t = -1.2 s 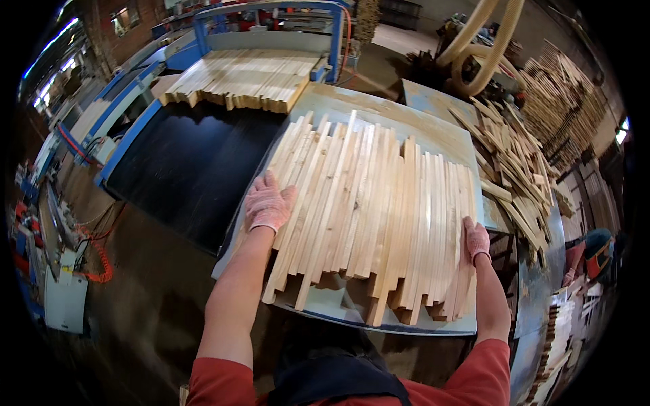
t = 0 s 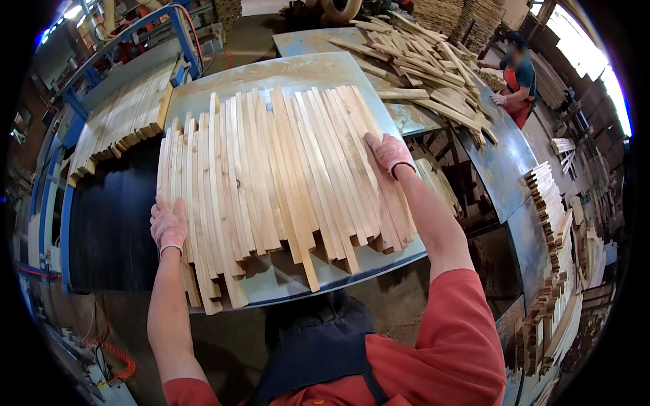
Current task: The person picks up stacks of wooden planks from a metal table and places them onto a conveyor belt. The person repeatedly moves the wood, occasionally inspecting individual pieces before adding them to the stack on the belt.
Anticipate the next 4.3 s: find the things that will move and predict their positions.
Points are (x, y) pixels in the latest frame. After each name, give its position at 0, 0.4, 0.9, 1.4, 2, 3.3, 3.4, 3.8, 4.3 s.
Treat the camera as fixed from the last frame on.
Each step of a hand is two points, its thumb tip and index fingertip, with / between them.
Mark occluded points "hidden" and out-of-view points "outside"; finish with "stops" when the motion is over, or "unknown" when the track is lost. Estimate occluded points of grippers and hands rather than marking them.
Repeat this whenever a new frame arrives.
bunch of pale wooden planks: (279, 183) (272, 184) (247, 181) stops
pink knit work glove: (169, 225) (168, 222) (235, 304) (257, 328) (263, 321) (254, 252) (248, 236) (257, 230) (251, 236)
left hand: (182, 201)/(159, 197) (184, 201)/(161, 195) (226, 270)/(252, 254) (249, 307)/(292, 266) (261, 290)/(280, 266) (288, 272)/(274, 253) (302, 293)/(275, 258) outside outside
right hand: (369, 135)/(384, 143) (373, 135)/(387, 138) (293, 233)/(286, 212) (290, 262)/(286, 252) (275, 254)/(267, 240) (203, 185)/(206, 201) (213, 173)/(217, 188) (244, 179)/(248, 193) (243, 184)/(244, 196)

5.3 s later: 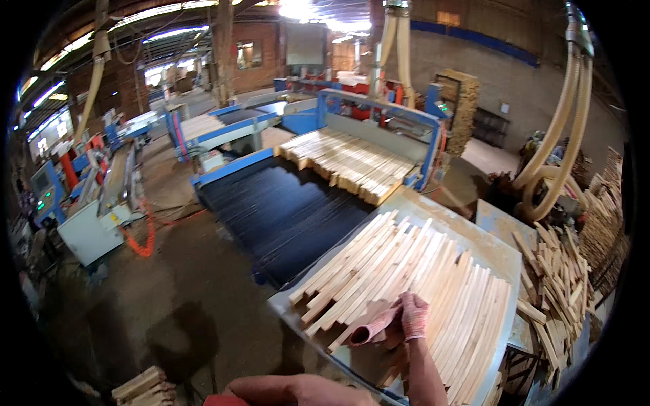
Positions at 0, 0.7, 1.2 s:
pink knit work glove: (376, 325) (358, 334) (297, 383)
left hand: outside (274, 404)/(272, 404) outside
right hand: (406, 294)/(399, 299) (384, 297)/(376, 307) (296, 353)/(297, 359)

